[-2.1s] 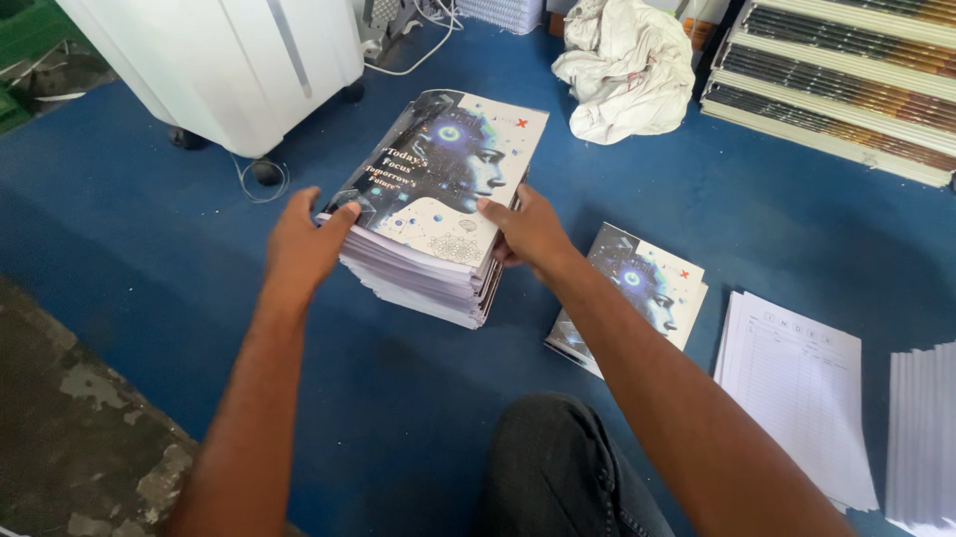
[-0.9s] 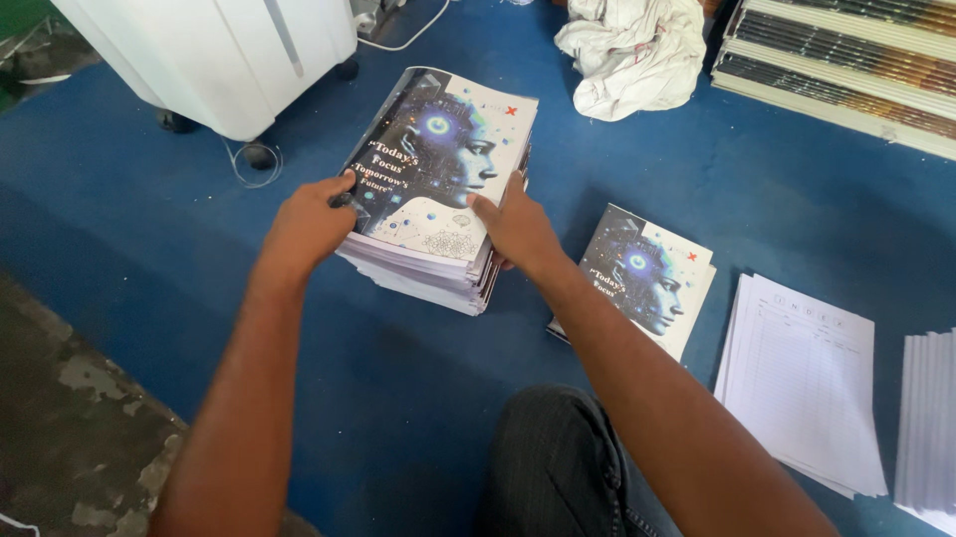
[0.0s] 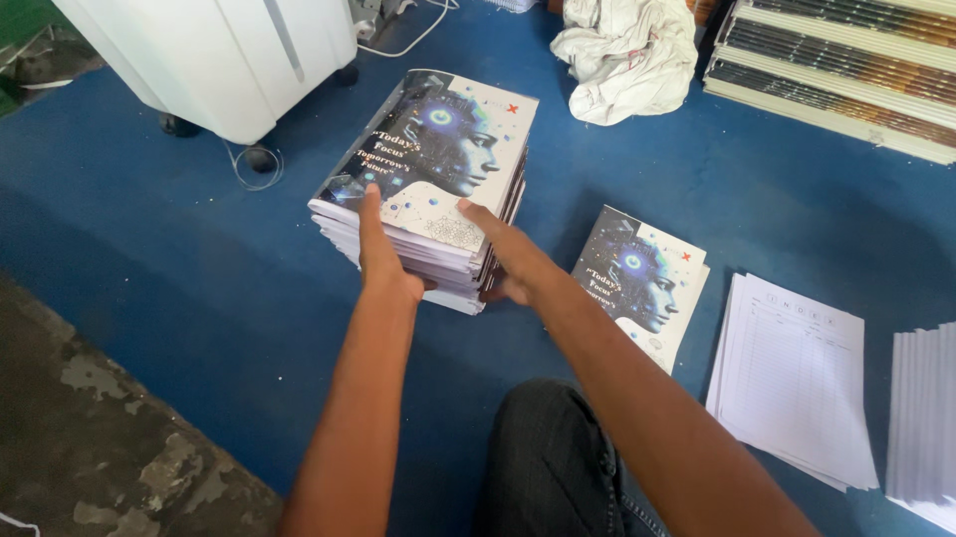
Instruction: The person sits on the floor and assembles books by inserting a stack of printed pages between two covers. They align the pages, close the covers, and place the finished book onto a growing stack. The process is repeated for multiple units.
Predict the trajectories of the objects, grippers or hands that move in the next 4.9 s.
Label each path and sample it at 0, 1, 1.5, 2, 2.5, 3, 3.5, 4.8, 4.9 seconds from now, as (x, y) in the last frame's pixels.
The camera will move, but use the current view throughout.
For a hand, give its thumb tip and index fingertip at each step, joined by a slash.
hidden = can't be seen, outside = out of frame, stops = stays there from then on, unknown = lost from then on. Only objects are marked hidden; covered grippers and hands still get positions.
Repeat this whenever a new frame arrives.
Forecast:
notebook with AI face cover: (429, 157) (430, 149) (423, 138) stops
left hand: (369, 187)/(404, 196) (391, 185)/(365, 227) (407, 229)/(381, 240) (579, 228)/(552, 225) (713, 330)/(681, 334) (694, 425)/(709, 390) (688, 435)/(710, 403) (711, 419)/(713, 392) (735, 399)/(725, 381)
right hand: (466, 206)/(466, 224) (487, 185)/(479, 211) (594, 174)/(579, 221) (717, 236)/(684, 264) (784, 381)/(782, 389) (749, 439)/(825, 434) (740, 441)/(835, 447) (784, 409)/(790, 436) (772, 410)/(784, 426)

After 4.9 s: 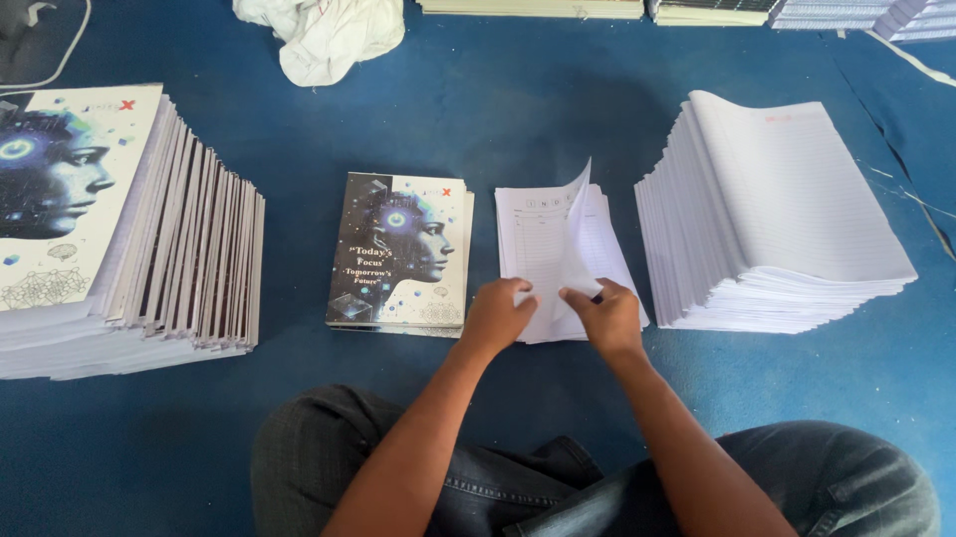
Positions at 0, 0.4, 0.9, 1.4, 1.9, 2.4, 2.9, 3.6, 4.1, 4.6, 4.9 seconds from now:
folded white index sheet: (556, 254) (534, 225) (527, 249) (526, 260) (525, 263) stops
folded bundle of ruled pages: (796, 188) (796, 188) (796, 188) (796, 188) (796, 188) (796, 188) (796, 187) (749, 203) (720, 208) (621, 184) (587, 194)
left hand: (537, 297)/(529, 284) (532, 269)/(532, 278) (471, 256)/(478, 252) (426, 285)/(413, 271) (436, 273)/(403, 252) (471, 265)/(446, 236) (523, 265)/(509, 247) (680, 185)/(692, 216) (644, 219)/(648, 214) (538, 210)/(546, 196) (512, 222)/(517, 201)
right hand: (563, 293)/(579, 301) (541, 313)/(562, 307) (572, 283)/(586, 282) (621, 286)/(629, 302) (595, 290)/(619, 315) (692, 211)/(720, 186) (712, 221)/(737, 199) (667, 231)/(686, 218) (664, 229)/(667, 225) (666, 199)/(706, 191) (624, 224)/(624, 223)

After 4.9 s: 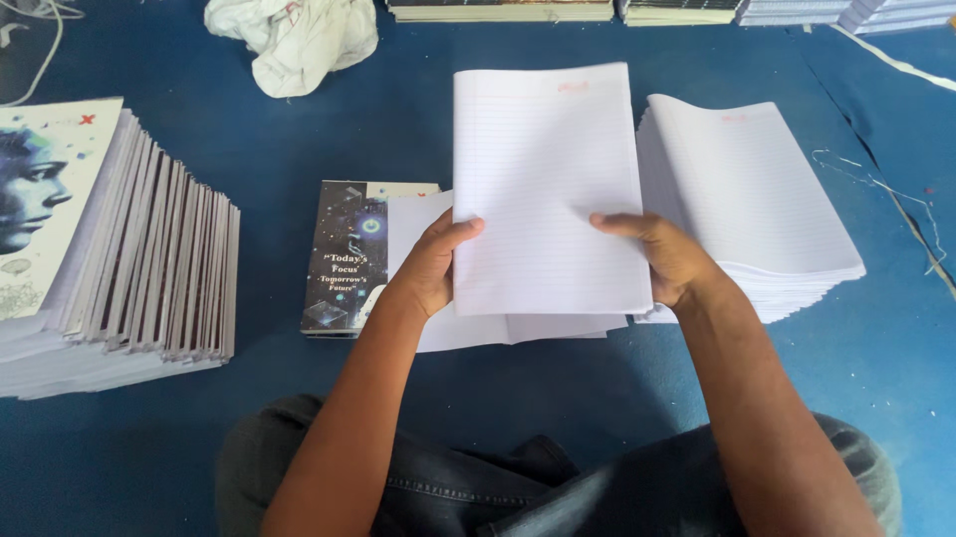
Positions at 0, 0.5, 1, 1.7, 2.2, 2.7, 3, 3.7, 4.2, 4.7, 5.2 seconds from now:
folded white index sheet: (448, 298) (472, 267) (477, 269) (525, 245) (535, 238) (529, 238) (528, 239) (529, 239) (528, 238) (538, 231) (525, 235)
folded bundle of ruled pages: (548, 191) (560, 216) (566, 225) (568, 240) (603, 210) hidden hidden hidden hidden hidden hidden
left hand: (482, 223)/(489, 201) (440, 268)/(406, 261) (416, 296)/(374, 277) (503, 268)/(508, 277) (463, 246)/(444, 231) (463, 243)/(471, 227) (464, 241)/(474, 225) (473, 238)/(485, 243) (485, 242)/(493, 244) (490, 235)/(501, 230) (480, 238)/(486, 236)
right hand: (591, 220)/(596, 220) (592, 245)/(601, 227) (593, 250)/(600, 227) (586, 265)/(591, 254) (587, 250)/(585, 247) (573, 264)/(568, 252) (577, 265)/(571, 253) (570, 260)/(566, 253) (571, 258)/(566, 252) (600, 231)/(581, 234) (580, 244)/(575, 238)

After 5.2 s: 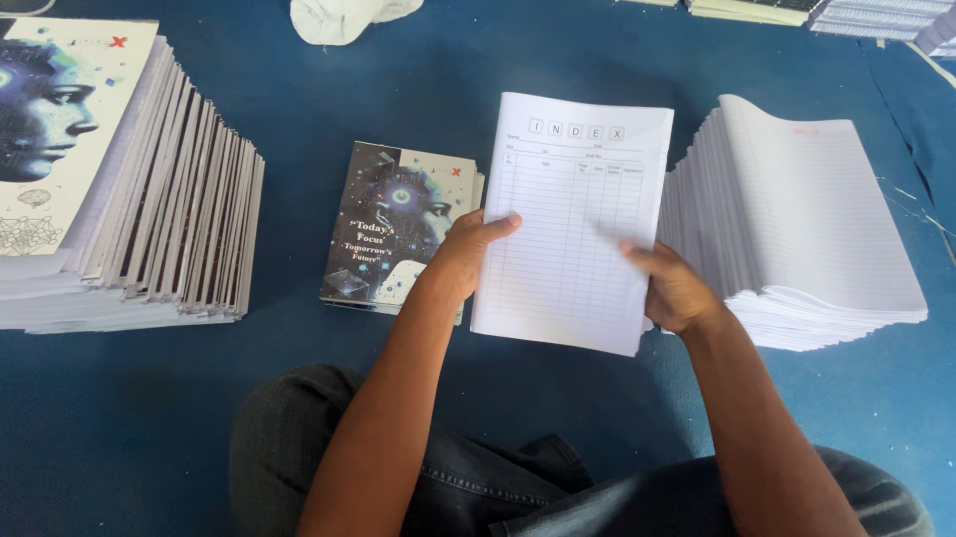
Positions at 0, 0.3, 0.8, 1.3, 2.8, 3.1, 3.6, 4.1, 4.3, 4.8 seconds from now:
folded white index sheet: (572, 224) (567, 231) (578, 234) (581, 241) (616, 218) (595, 216) hidden hidden hidden hidden
folded AI face notebook cover: (402, 224) (402, 224) (400, 225) (401, 226) (470, 219) (494, 225) (547, 234) (558, 218) (565, 218) (565, 212)
left hand: (518, 220)/(520, 218) (514, 223)/(517, 224) (478, 267)/(440, 234) (465, 262)/(461, 234) (540, 272)/(522, 213) (556, 282)/(543, 221) (602, 313)/(612, 265) (478, 204)/(462, 172) (481, 213)/(481, 180) (479, 208)/(476, 175)
right hand: (626, 241)/(615, 233) (601, 260)/(601, 238) (610, 262)/(612, 241) (614, 266)/(616, 249) (647, 247)/(651, 229) (589, 257)/(588, 238) (584, 260)/(578, 243) (592, 245)/(587, 227) (599, 246)/(594, 229) (600, 240)/(594, 225)

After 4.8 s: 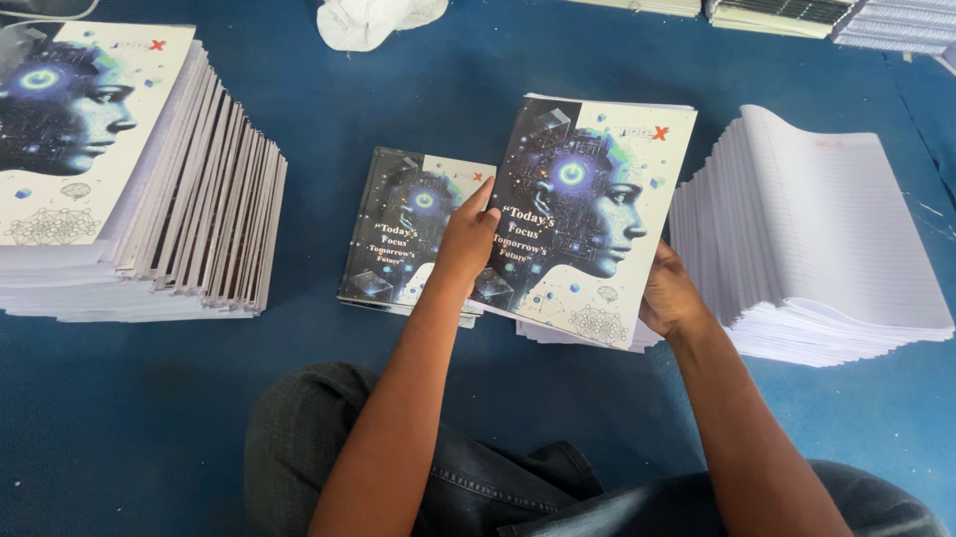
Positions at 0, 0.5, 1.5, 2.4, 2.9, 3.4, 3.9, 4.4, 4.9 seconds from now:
folded AI face notebook cover: (583, 219) (585, 218) (587, 215) (537, 194) (397, 132) (191, 70) (82, 95) (85, 117) (73, 127)
left hand: (496, 213)/(494, 181) (502, 212)/(497, 180) (520, 234)/(505, 186) (368, 156)/(361, 133) (56, 137)/(57, 117) (68, 211)/outside (72, 207)/outside (93, 242)/outside (88, 239)/outside
right hand: (617, 248)/(611, 233) (619, 253)/(613, 240) (634, 244)/(626, 228) (590, 235)/(582, 215) (463, 174)/(454, 156) (276, 101)/(273, 89) (162, 114)/(162, 111) (157, 133)/(165, 127) (157, 157)/(190, 171)

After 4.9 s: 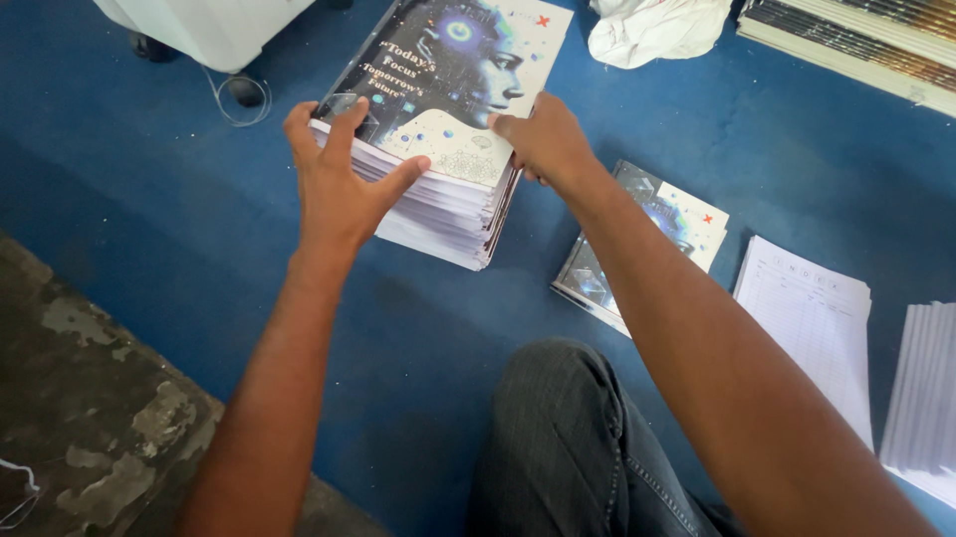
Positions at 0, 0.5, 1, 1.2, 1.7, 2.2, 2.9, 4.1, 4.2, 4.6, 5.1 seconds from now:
folded AI face notebook cover: (444, 78) (443, 77) outside stops
folded white index sheet: (807, 337) (807, 337) (807, 337) (807, 337) (807, 337) (793, 338) (787, 340) (732, 306) (729, 309) (749, 320) (746, 316)
left hand: (424, 169)/(360, 106) (416, 151)/(359, 99) (481, 96)/(458, 72) (575, 110)/(562, 93) (751, 243)/(749, 224) (739, 351)/(743, 327) (696, 379)/(713, 358) (678, 312)/(659, 291) (680, 301)/(645, 286) (643, 295)/(634, 279) (626, 287)/(623, 276)
right hand: (491, 119)/(501, 138) (500, 110)/(515, 103) (616, 144)/(620, 148) (679, 193)/(684, 191) (775, 336)/(806, 322) (745, 394)/(815, 383) (737, 400)/(827, 386) (718, 386)/(748, 358) (712, 388)/(740, 361) (715, 394)/(743, 365) (721, 392)/(753, 367)

